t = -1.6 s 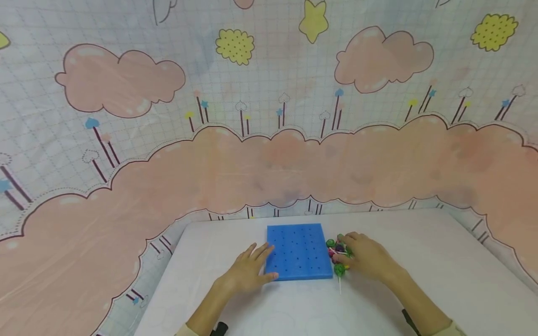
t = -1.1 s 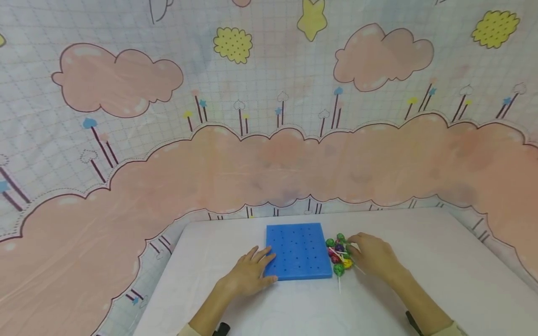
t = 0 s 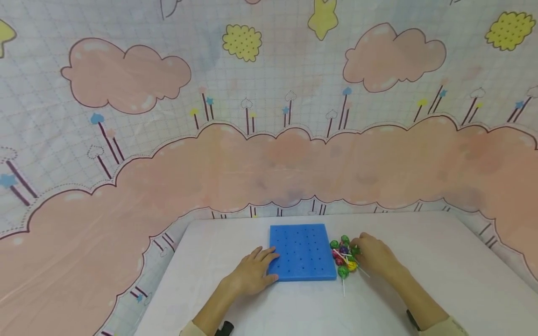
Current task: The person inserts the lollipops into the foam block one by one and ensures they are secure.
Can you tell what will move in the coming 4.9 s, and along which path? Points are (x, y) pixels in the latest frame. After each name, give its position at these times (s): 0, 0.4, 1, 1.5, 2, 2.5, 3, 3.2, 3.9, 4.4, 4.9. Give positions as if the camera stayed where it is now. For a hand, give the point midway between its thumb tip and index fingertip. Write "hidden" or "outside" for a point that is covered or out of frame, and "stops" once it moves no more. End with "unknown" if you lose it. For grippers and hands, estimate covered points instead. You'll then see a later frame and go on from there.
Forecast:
green and red lollipop: (356, 250) (355, 250) (357, 233) (346, 224) (334, 222) (326, 220) (321, 220) (320, 220) (317, 223) stops
right hand: (347, 253) (347, 253) (346, 235) (338, 225) (328, 224) (318, 221) (314, 221) (313, 221) (310, 224) stops

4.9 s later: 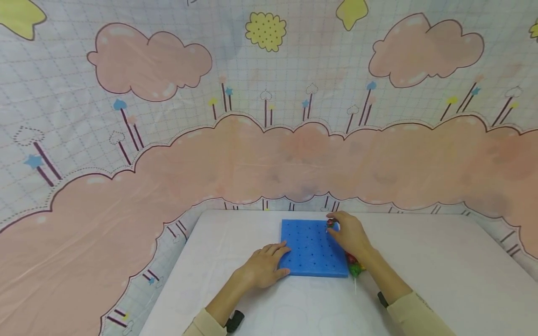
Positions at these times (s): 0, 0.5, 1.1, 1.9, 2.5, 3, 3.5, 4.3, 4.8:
pink lollipop: (348, 251) (348, 251) (348, 251) (348, 251) (348, 251) (348, 251) (349, 249) (350, 248) (347, 234)
right hand: (322, 223) (328, 227) (336, 236) (347, 250) (352, 254) (349, 250) (347, 251) (348, 248) (347, 239)

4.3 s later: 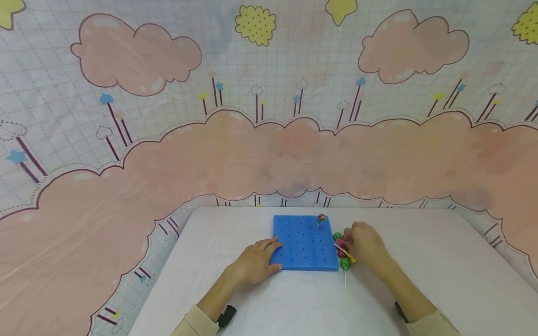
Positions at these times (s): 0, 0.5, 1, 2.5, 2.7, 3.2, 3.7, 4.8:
pink lollipop: (340, 243) (337, 229) (335, 221) (322, 215) (320, 215) (316, 214) stops
right hand: (339, 243) (338, 234) (329, 222) (314, 216) (312, 216) (308, 215) stops

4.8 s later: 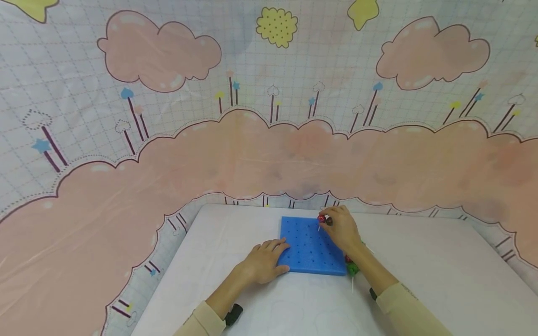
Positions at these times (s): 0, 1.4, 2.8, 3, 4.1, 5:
dark purple lollipop: hidden hidden (356, 250) (356, 250) (358, 245) (362, 236)
right hand: (314, 219) (321, 220) (346, 239) (348, 240) (350, 251) (349, 237)

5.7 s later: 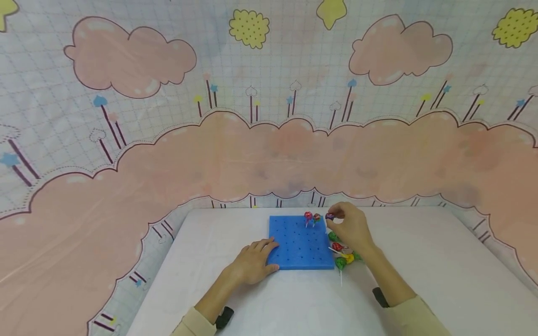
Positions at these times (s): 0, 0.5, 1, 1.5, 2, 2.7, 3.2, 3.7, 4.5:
dark purple lollipop: (330, 217) (325, 217) (322, 218) (319, 220) (318, 221) stops
right hand: (322, 217) (317, 218) (314, 219) (311, 221) (310, 222) (309, 225) (310, 225) (316, 225) (329, 233)

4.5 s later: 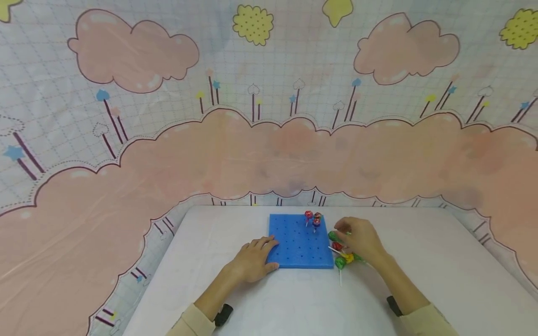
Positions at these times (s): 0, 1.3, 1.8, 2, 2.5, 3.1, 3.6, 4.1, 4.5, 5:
red lollipop: (337, 245) (337, 245) (335, 244) (335, 244) (335, 241) (334, 233) (328, 225) (316, 223) (311, 219) (309, 219)
right hand: (329, 231) (327, 246) (325, 245) (325, 245) (326, 242) (326, 233) (318, 226) (308, 223) (304, 221) (303, 220)

